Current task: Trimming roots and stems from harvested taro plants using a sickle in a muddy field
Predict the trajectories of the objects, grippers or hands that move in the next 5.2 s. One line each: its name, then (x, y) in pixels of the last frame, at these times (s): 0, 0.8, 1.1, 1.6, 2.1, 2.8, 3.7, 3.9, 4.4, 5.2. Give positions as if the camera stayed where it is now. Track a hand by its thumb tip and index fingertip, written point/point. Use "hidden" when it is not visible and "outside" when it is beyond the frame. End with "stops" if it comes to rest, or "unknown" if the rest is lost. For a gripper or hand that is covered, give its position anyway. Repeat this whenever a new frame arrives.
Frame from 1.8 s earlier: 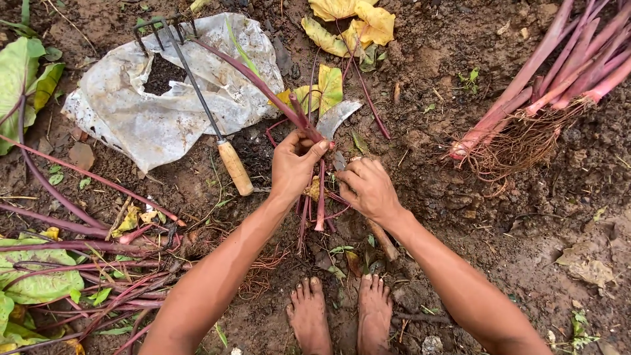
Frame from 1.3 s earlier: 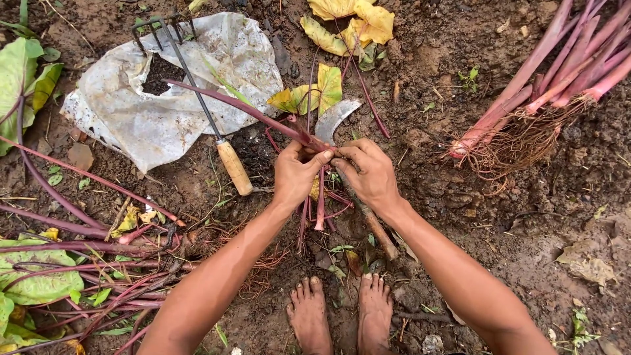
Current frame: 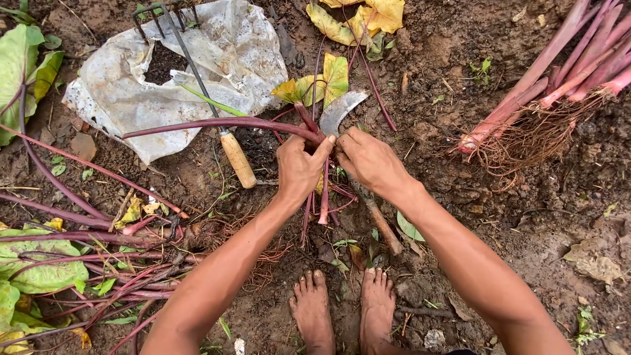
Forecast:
small purple taro stalk: (246, 122) (264, 116) (274, 94) (262, 105) (280, 102) (269, 106) outside outside outside hidden
left hand: (330, 140)/(326, 148) (330, 142)/(322, 135) (333, 154)/(329, 144) (327, 154)/(323, 143) (327, 152)/(319, 121) (328, 140)/(314, 132) (605, 76)/(608, 53) (614, 54)/(614, 37) (509, 91)/(522, 79) (129, 282)/(130, 272)
right hand: (342, 156)/(343, 149) (340, 150)/(337, 140) (348, 161)/(345, 155) (359, 165)/(354, 157) (346, 163)/(337, 134) (357, 160)/(354, 139) (577, 83)/(599, 70) (597, 81)/(620, 57) (503, 121)/(510, 100) (156, 221)/(157, 215)

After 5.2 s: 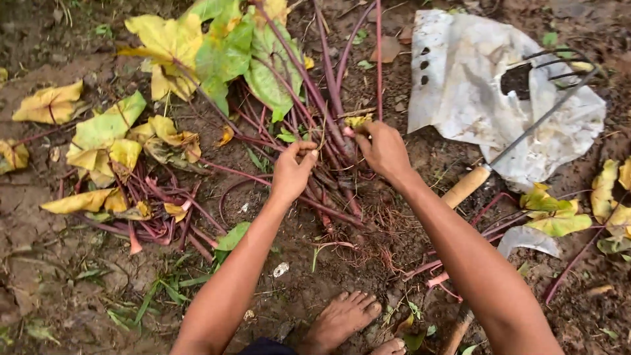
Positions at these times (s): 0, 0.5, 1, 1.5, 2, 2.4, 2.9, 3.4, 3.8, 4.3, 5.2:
large leafy taro plant with roots: (325, 104) (325, 104) (301, 72) (201, 82) (252, 34) (336, 51) (382, 71) (402, 80) outside (629, 216) (603, 224)
left hand: (312, 156)/(314, 149) (302, 140)/(301, 131) (305, 100)/(296, 91) (200, 103)/(199, 97) (263, 47)/(236, 29) (302, 74)/(300, 46) (342, 144)/(342, 139) (379, 31)/(390, 32) outside (625, 251)/(604, 227) unknown
right hand: (357, 137)/(358, 134) (326, 134)/(335, 133) (331, 103)/(325, 103) (334, 198)/(332, 192) (288, 144)/(315, 84) (337, 135)/(346, 112) (376, 142)/(395, 128) (446, 189)/(462, 154) (571, 248)/(599, 226) (554, 251)/(554, 252) (525, 263)/(544, 264)

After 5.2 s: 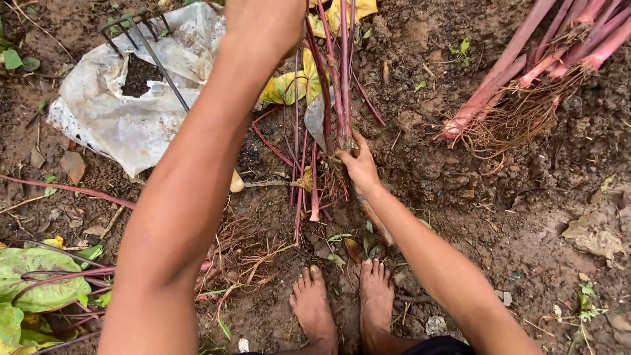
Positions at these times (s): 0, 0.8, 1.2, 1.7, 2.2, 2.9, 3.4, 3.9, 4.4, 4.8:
large leafy taro plant with roots: (337, 69) (344, 71) (347, 71) (329, 63) (290, 65) (247, 76) (263, 85) (248, 84) (244, 97) (244, 90)
right hand: (336, 150)/(354, 128) (348, 154)/(349, 138) (340, 171)/(345, 167) (331, 188)/(331, 193) (316, 216)/(299, 209) (308, 153)/(304, 153) (305, 158)/(302, 152) (296, 179)/(300, 158) (304, 168)/(305, 163) (315, 183)/(314, 180)

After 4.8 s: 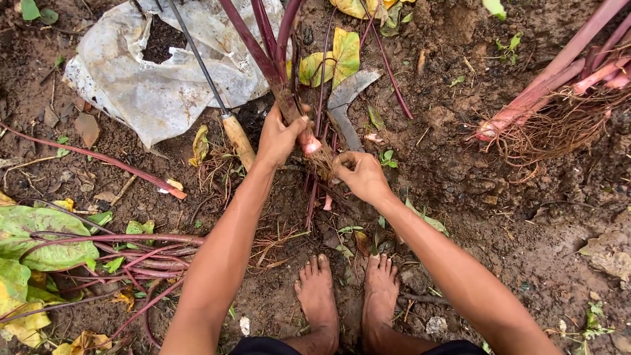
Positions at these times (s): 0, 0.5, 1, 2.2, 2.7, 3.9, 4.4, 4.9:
large leafy taro plant with roots: (274, 67) (260, 59) (283, 60) (287, 57) (292, 56) (290, 50) (291, 55) (306, 88)
left hand: (305, 118)/(304, 105) (282, 101)/(275, 89) (294, 102)/(285, 89) (293, 99)/(280, 83) (296, 86)/(297, 66) (307, 80)/(296, 65) (305, 91)/(295, 73) (328, 136)/(319, 114)
right hand: (336, 173)/(335, 170) (345, 221)/(346, 225) (335, 190)/(329, 190) (340, 194)/(340, 192) (328, 156)/(333, 140) (325, 151)/(324, 132) (338, 196)/(336, 190) (345, 141)/(347, 127)

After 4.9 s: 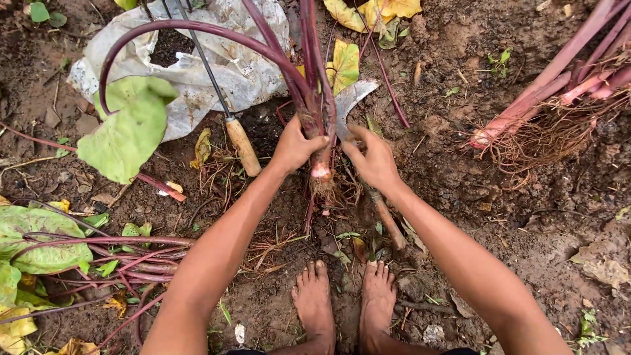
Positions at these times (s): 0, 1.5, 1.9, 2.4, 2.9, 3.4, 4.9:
large leafy taro plant with roots: (309, 94) (320, 84) (310, 83) (308, 91) (307, 84) (310, 88) (275, 41)
sickle with wooden handle: (363, 173) (361, 162) (387, 149) (399, 142) (355, 177) (348, 180) (370, 151)
left hand: (329, 140)/(320, 119) (324, 131)/(320, 117) (318, 132)/(317, 123) (326, 141)/(317, 122) (327, 132)/(318, 119) (333, 141)/(317, 124) (306, 72)/(290, 49)
right hand: (345, 145)/(347, 132) (354, 187)/(368, 164) (371, 169)/(388, 146) (392, 150)/(382, 161) (360, 198)/(360, 181) (352, 194)/(353, 177) (369, 163)/(370, 147)

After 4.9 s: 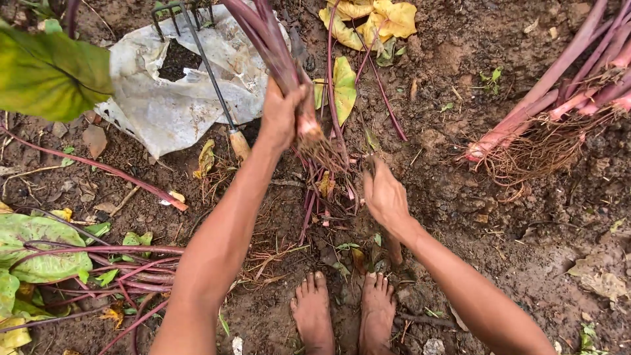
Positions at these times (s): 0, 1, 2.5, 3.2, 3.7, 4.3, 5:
large leafy taro plant with roots: (278, 59) (334, 107) (296, 90) (297, 74) (314, 120) (312, 112) (326, 91)
sickle with wooden handle: (369, 163) (361, 102) (361, 102) (368, 158) (393, 171) (387, 160) (367, 157)
left hand: (308, 88)/(293, 67) (351, 161)/(329, 139) (306, 120)/(302, 111) (307, 118)/(293, 102) (328, 159)/(308, 149) (333, 141)/(319, 132) (344, 127)/(324, 112)
right hand: (368, 174)/(369, 160) (358, 131)/(358, 130) (323, 168)/(319, 149) (371, 189)/(382, 169) (380, 190)/(393, 171) (380, 182)/(378, 177) (367, 172)/(365, 150)

